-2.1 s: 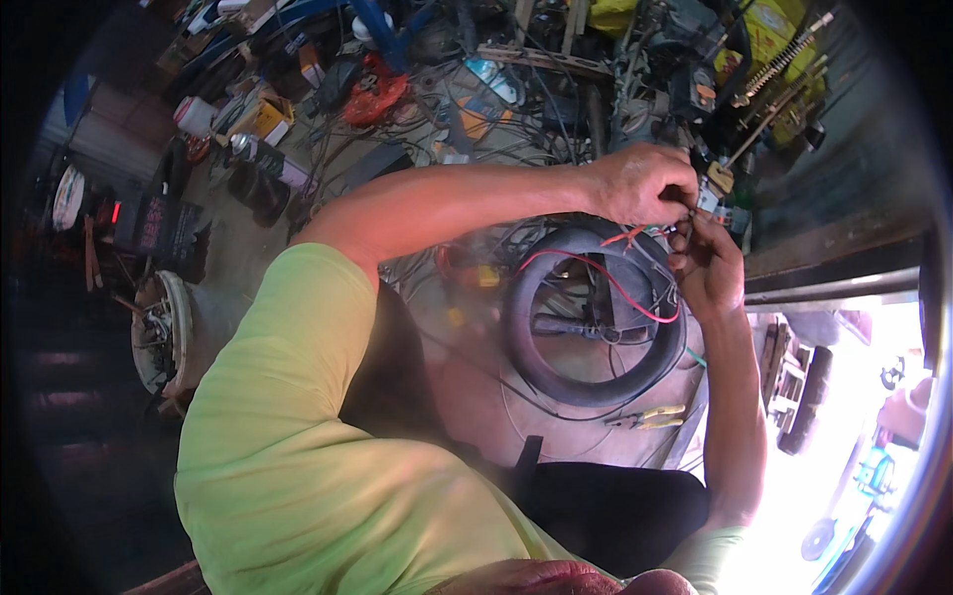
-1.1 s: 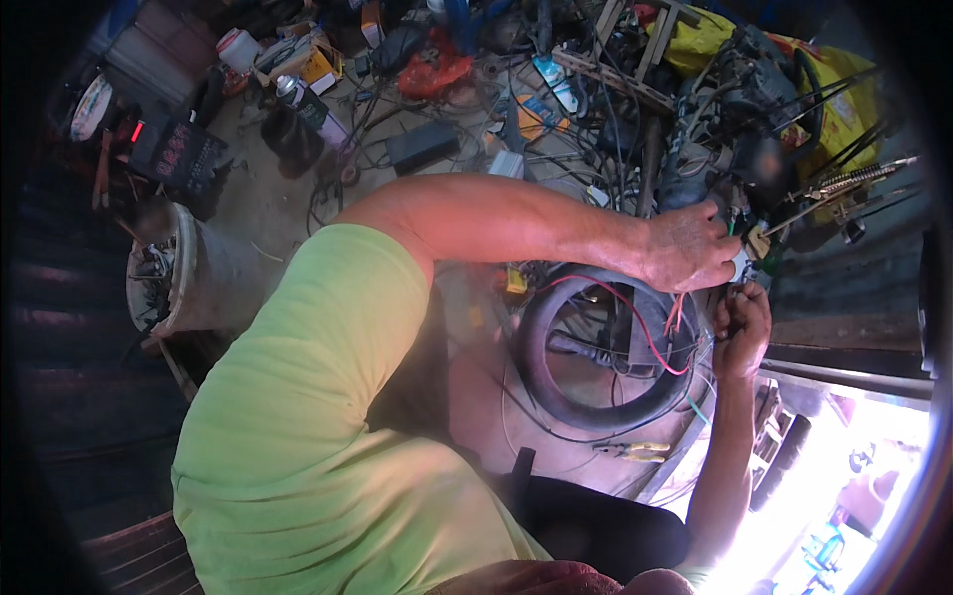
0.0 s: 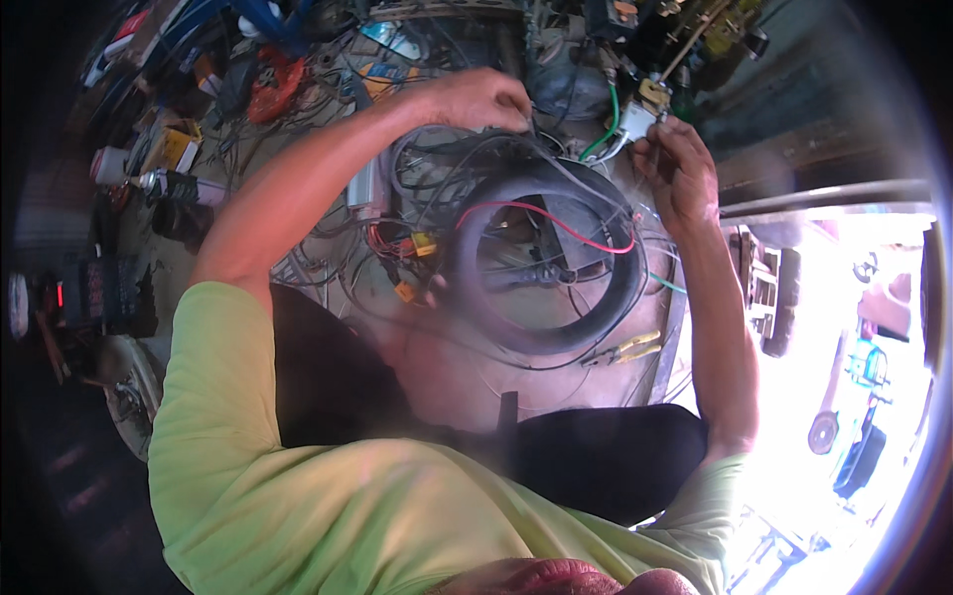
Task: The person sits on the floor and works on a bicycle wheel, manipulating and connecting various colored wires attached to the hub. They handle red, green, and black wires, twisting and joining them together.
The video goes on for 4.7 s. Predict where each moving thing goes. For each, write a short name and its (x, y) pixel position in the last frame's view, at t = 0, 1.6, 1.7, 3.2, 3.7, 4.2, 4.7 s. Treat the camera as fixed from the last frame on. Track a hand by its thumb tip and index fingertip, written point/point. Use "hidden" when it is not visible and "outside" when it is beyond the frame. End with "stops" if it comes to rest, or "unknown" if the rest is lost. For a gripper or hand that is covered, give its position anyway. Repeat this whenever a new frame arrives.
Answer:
red and black electrical leads: (566, 229) (528, 222) (525, 221) (462, 106) (466, 104) (563, 155) (558, 173)
bundle of black-sheathed steel control cables: (655, 131) (688, 248) (687, 248) (790, 306) (722, 289) (709, 213) (637, 206)
left hand: (522, 126)/(522, 116) (490, 203)/(502, 199) (488, 204)/(500, 199) (424, 114)/(420, 123) (442, 120)/(438, 119) (561, 123)/(567, 127) outside/(594, 21)
right hand: (664, 130)/(660, 121) (700, 273)/(701, 245) (699, 275)/(700, 247) (780, 302)/(769, 304) (716, 287)/(713, 288) (690, 213)/(680, 235) (613, 212)/(609, 228)

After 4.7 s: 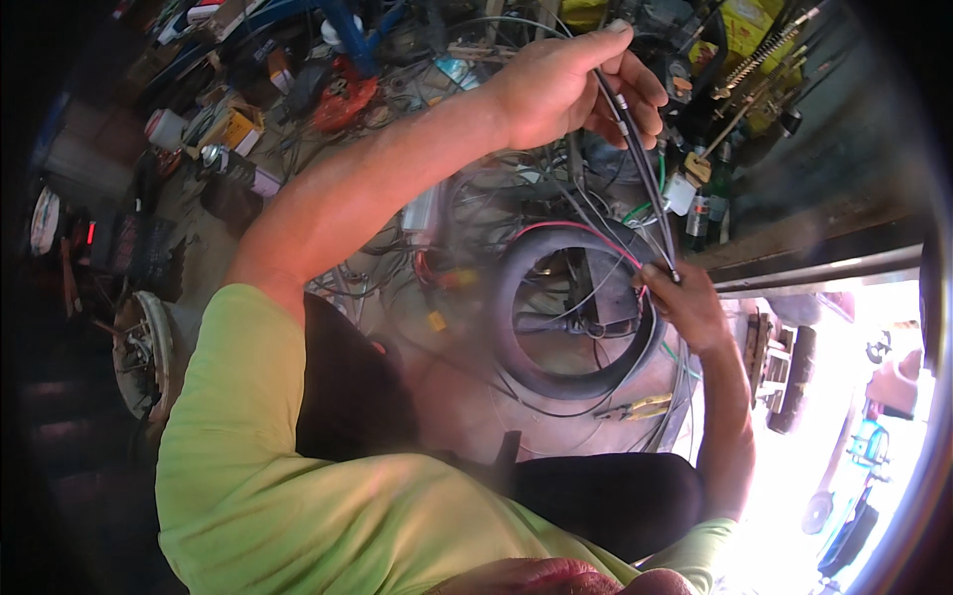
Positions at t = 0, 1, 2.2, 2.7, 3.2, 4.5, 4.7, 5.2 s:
bundle of black-sheathed steel control cables: (672, 268) (678, 252) (535, 234) (533, 237) (547, 228) (537, 225) (538, 223) (529, 230)
left hand: (621, 33)/(657, 99) (597, 2)/(599, 62) (408, 120)/(423, 126) (454, 150)/(456, 159) (424, 123)/(444, 121) (447, 134)/(453, 142) (450, 138)/(457, 138) (468, 156)/(474, 150)
right hand: (648, 272)/(642, 287) (673, 254)/(669, 273) (543, 247)/(556, 263) (544, 253)/(555, 268) (550, 239)/(563, 262) (542, 240)/(551, 266) (542, 241)/(553, 269) (535, 247)/(540, 275)

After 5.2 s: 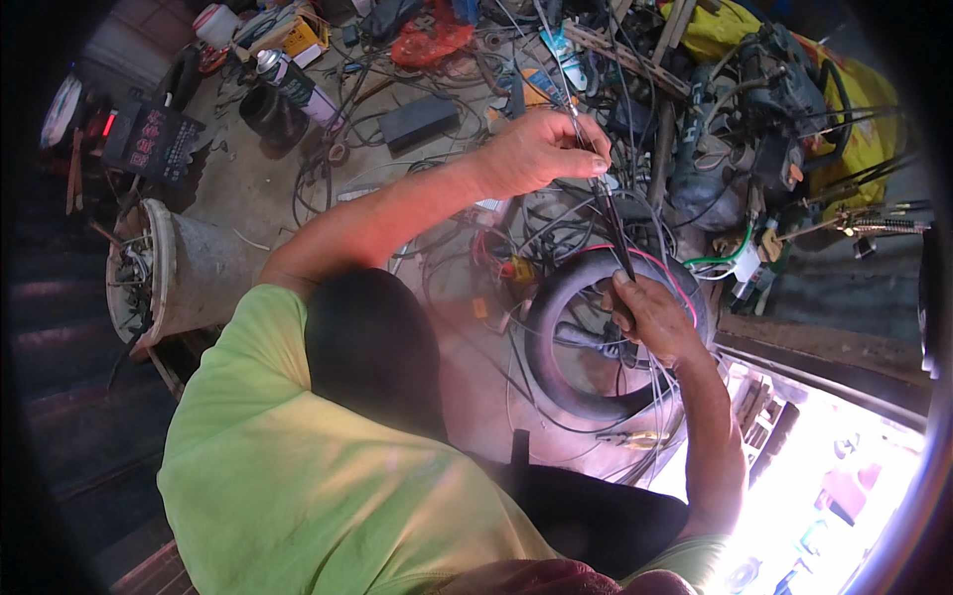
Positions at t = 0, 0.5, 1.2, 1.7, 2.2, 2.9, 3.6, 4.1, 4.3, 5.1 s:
bundle of black-sheathed steel control cables: (627, 265) (640, 243) (643, 241) (643, 240) (644, 236) (647, 239) (654, 235) (651, 242) (654, 249) (631, 248)
left hand: (599, 169)/(605, 164) (605, 159)/(611, 168) (606, 149)/(605, 159) (601, 127)/(599, 150) (595, 131)/(595, 152) (599, 138)/(598, 151) (616, 175)/(612, 182) (612, 206)/(636, 193) (609, 209)/(634, 196) (627, 199)/(622, 206)
right hand: (620, 278)/(611, 304) (640, 252)/(624, 267) (641, 250)/(625, 273) (646, 242)/(625, 265) (642, 241)/(628, 267) (646, 243)/(629, 269) (653, 239)/(642, 261) (653, 240)/(637, 261) (653, 244)/(637, 266) (635, 249)/(623, 270)

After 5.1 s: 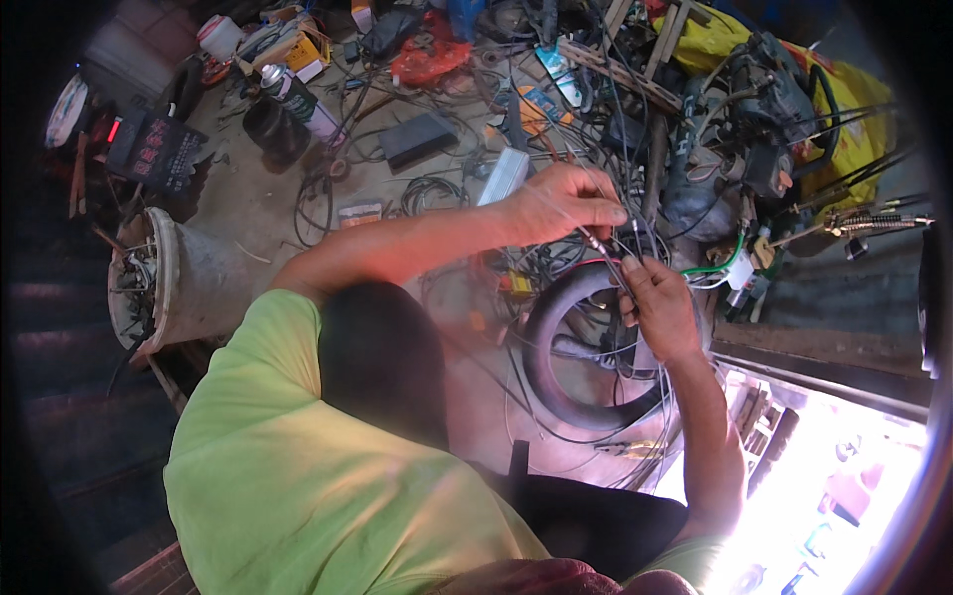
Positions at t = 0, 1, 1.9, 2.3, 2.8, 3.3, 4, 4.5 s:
bundle of black-sheathed steel control cables: (625, 259) (631, 250) (635, 242) (634, 245) (628, 251) stops
left hand: (620, 211)/(616, 218) (626, 227)/(619, 233) (631, 207)/(621, 217) (627, 207)/(621, 215) (624, 211)/(622, 217) (624, 187)/(621, 194) (626, 191)/(624, 205) (621, 179)/(618, 190)
right hand: (629, 260)/(618, 280) (636, 248)/(628, 271) (640, 243)/(629, 264) (639, 243)/(629, 269) (637, 245)/(627, 273) (631, 249)/(618, 280) stops

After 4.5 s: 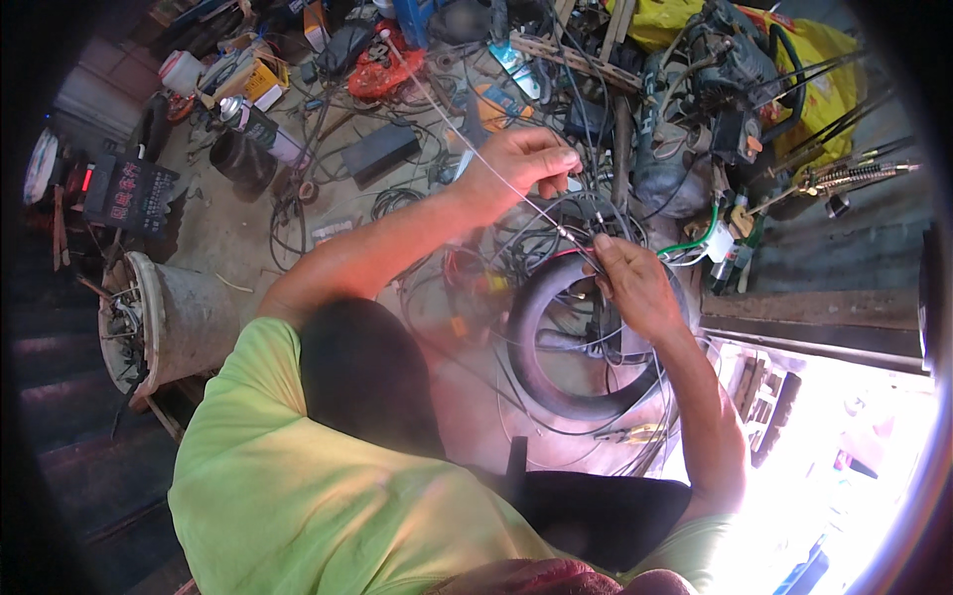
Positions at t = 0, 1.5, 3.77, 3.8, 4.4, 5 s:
left hand: (577, 166)/(577, 178) (591, 193)/(591, 204) (575, 155)/(574, 175) (576, 155)/(574, 174) (584, 180)/(582, 173) (589, 193)/(584, 186)
right hand: (600, 237)/(594, 274) (597, 237)/(590, 272) (595, 237)/(586, 271) (595, 237)/(586, 271) (602, 230)/(593, 266) (596, 233)/(596, 254)

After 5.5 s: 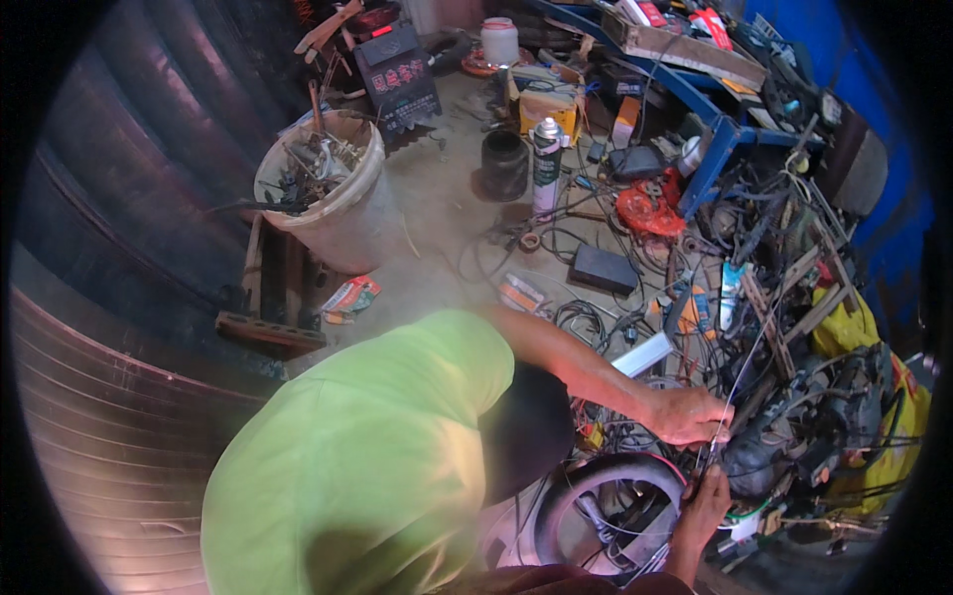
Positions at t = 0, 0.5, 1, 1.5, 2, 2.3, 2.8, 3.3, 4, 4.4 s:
bundle of black-sheathed steel control cables: (706, 466) (700, 466) (686, 475) (717, 463) (720, 468) (709, 468) stops
left hand: (722, 440)/(711, 438) (711, 456)/(697, 450) (688, 462)/(696, 463) (732, 401)/(733, 409) (730, 410)/(719, 418) (726, 427)/(713, 430) (716, 446)/(704, 445) (716, 446)/(707, 447) (713, 453)/(704, 455) (712, 457)/(704, 459)
right hand: (718, 464)/(695, 478) (711, 465)/(690, 481) (698, 466)/(678, 474) (715, 467)/(694, 481) (708, 470)/(695, 479) (700, 468)/(688, 479) stops

